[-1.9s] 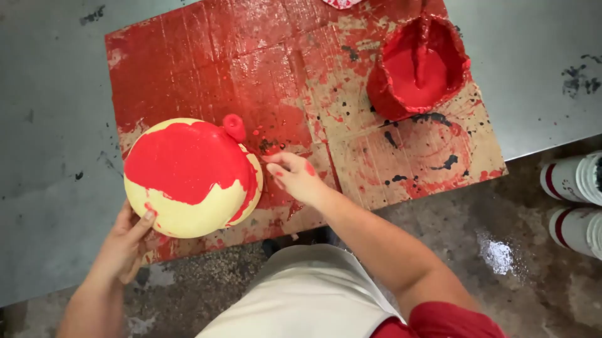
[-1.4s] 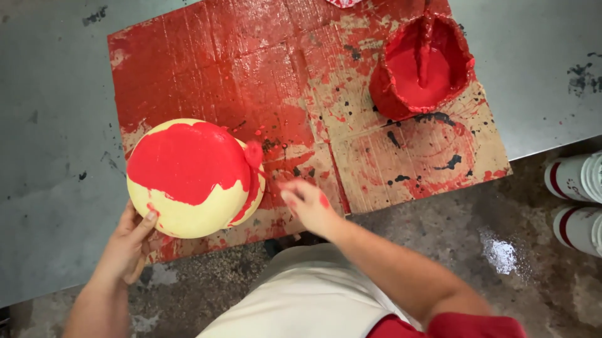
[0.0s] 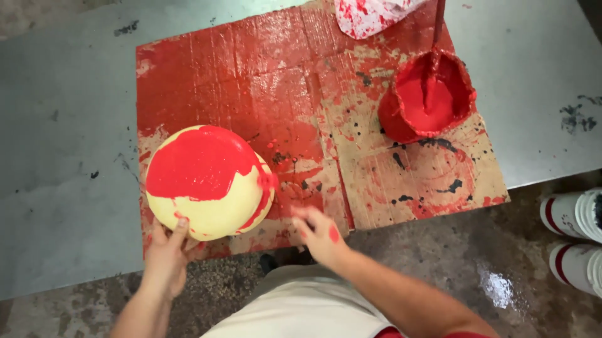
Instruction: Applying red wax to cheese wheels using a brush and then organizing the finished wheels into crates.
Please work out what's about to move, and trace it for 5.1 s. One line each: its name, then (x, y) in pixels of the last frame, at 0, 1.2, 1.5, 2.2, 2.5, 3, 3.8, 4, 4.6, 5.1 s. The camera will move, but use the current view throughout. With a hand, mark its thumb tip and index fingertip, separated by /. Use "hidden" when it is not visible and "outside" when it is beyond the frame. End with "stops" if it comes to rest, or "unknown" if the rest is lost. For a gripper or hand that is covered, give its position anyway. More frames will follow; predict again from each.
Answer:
cheese wheel partly coated in red wax: (204, 182) (192, 185) (193, 185) (197, 184) (196, 183) (203, 180) (207, 178) stops
small red paint roller: (270, 184) (251, 196) (238, 176) (237, 173) (254, 209) (266, 185) (267, 199) (290, 192) (280, 173) (276, 161)
left hand: (185, 219)/(174, 206) (180, 224)/(154, 203) (161, 218)/(156, 200) (157, 199)/(171, 193) (158, 201)/(180, 199) (168, 212)/(190, 208) (167, 212)/(188, 206) (167, 214)/(187, 207) (167, 213)/(186, 206) (185, 222)/(204, 211)
right hand: (295, 220)/(291, 211) (288, 237)/(283, 219) (270, 222)/(259, 196) (269, 211)/(264, 201) (291, 254)/(283, 235) (284, 231)/(283, 225) (296, 237)/(296, 226) (318, 229)/(313, 219) (306, 206)/(302, 199) (298, 200)/(295, 204)

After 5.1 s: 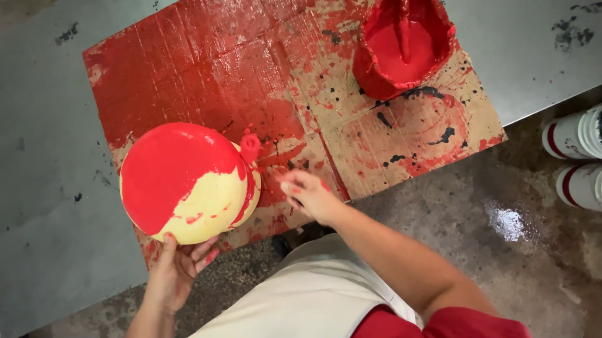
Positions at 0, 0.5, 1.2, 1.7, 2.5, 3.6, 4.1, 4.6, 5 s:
small red paint roller: (251, 149) (235, 138) (253, 184) (242, 173) (206, 172) (193, 143) (190, 130) (241, 158) (250, 176)
left hand: (168, 233)/(189, 216) (170, 237)/(188, 218) (187, 235)/(208, 215) (192, 239)/(212, 224) (187, 259)/(202, 247) (139, 223)/(146, 213) (145, 237)/(152, 227) (107, 230)/(129, 216) (81, 207)/(139, 190)
right hand: (283, 185)/(281, 190) (272, 171)/(266, 169) (297, 215)/(290, 204) (299, 203)/(280, 184) (278, 208)/(228, 178) (258, 186)/(225, 148) (254, 156)/(229, 129) (279, 190)/(276, 174) (288, 212)/(287, 197)

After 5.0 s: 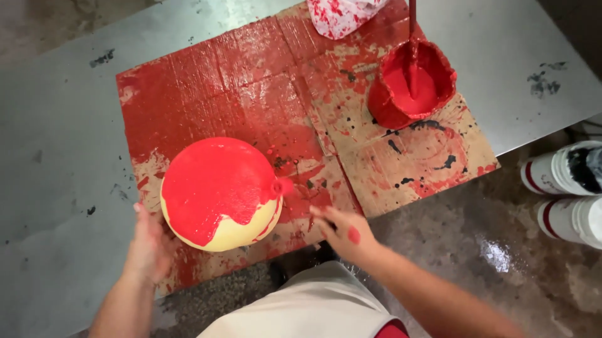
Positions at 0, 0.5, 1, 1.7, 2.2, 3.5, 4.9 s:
small red paint roller: (281, 189) (281, 171) (259, 147) (275, 185) (247, 158) (307, 199) (282, 203)
left hand: (136, 205)/(180, 195) (149, 226)/(189, 207) (172, 250)/(206, 223) (168, 255)/(203, 226) (161, 258)/(202, 228) (162, 257)/(182, 235) (179, 265)/(189, 243)
right hand: (317, 223)/(314, 209) (308, 208)/(301, 204) (293, 178)/(287, 170) (324, 214)/(311, 197) (308, 207)/(284, 174) (332, 237)/(327, 246) (312, 236)/(306, 220)

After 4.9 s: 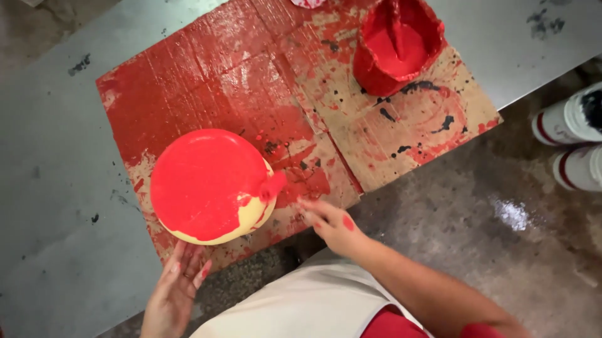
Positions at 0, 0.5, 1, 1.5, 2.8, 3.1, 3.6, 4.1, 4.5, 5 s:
small red paint roller: (274, 187) (276, 201) (278, 186) (274, 144) (276, 141) (278, 170) (256, 140) (267, 147) (279, 179) (281, 118)
left hand: (176, 261)/(185, 238) (182, 256)/(191, 232) (186, 254)/(194, 232) (186, 257)/(194, 233) (188, 247)/(194, 227) (183, 251)/(193, 230) (206, 258)/(221, 235) (212, 267)/(230, 238) (214, 267)/(230, 236) (207, 273)/(226, 244)
right hand: (309, 216)/(301, 202) (309, 230)/(297, 224) (317, 209)/(304, 199) (313, 159)/(300, 154) (319, 155)/(304, 151) (306, 203)/(295, 194) (291, 167)/(280, 163) (305, 173)/(295, 161) (331, 196)/(312, 182) (320, 150)/(313, 128)

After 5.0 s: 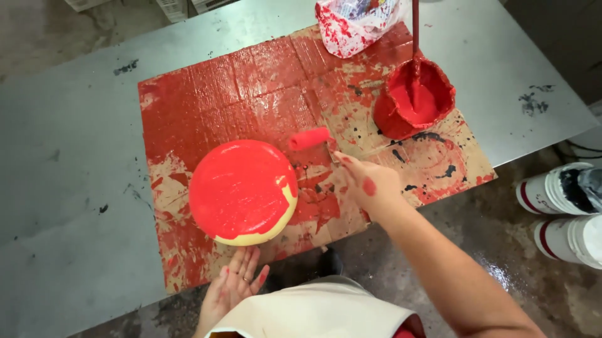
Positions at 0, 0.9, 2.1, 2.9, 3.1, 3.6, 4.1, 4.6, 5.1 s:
small red paint roller: (312, 139) (306, 148) (278, 175) (293, 153) (272, 148) (312, 197) (292, 154) (303, 171) (295, 163)
left hand: (226, 267)/(246, 243) (210, 263)/(239, 246) (201, 261)/(225, 247) (202, 260)/(224, 246) (205, 258)/(225, 245) (178, 229)/(199, 222) (177, 237)/(220, 236) (198, 255)/(240, 249) (204, 256)/(240, 249)
right hand: (343, 172)/(338, 152) (356, 185)/(333, 154) (337, 221)/(307, 186) (360, 187)/(321, 158) (331, 185)/(299, 155) (341, 232)/(332, 221) (314, 188)/(309, 179) (330, 203)/(324, 192) (328, 197)/(320, 182)

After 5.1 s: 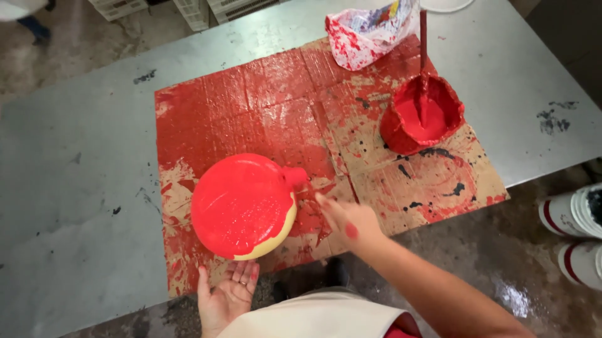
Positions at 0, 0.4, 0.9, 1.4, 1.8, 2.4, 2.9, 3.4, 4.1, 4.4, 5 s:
small red paint roller: (294, 177) (287, 167) (316, 205) (314, 182) (310, 185) (307, 184) (302, 191) (299, 184) (304, 219) (291, 249) (290, 250)
left hand: (201, 266)/(236, 260) (207, 264)/(236, 260) (203, 270)/(234, 261) (201, 284)/(220, 275) (200, 287)/(221, 274) (211, 279)/(233, 270) (213, 274)/(234, 265) (214, 266)/(235, 258) (185, 276)/(207, 267) (178, 278)/(200, 272) (181, 279)/(204, 273)
right hand: (326, 214)/(318, 198) (320, 203)/(314, 188) (333, 241)/(325, 248) (321, 218)/(319, 227) (316, 225)/(312, 228) (316, 217)/(313, 240) (322, 223)/(324, 239) (335, 233)/(331, 221) (311, 252)/(301, 268) (287, 280)/(277, 301) (284, 284)/(278, 304)

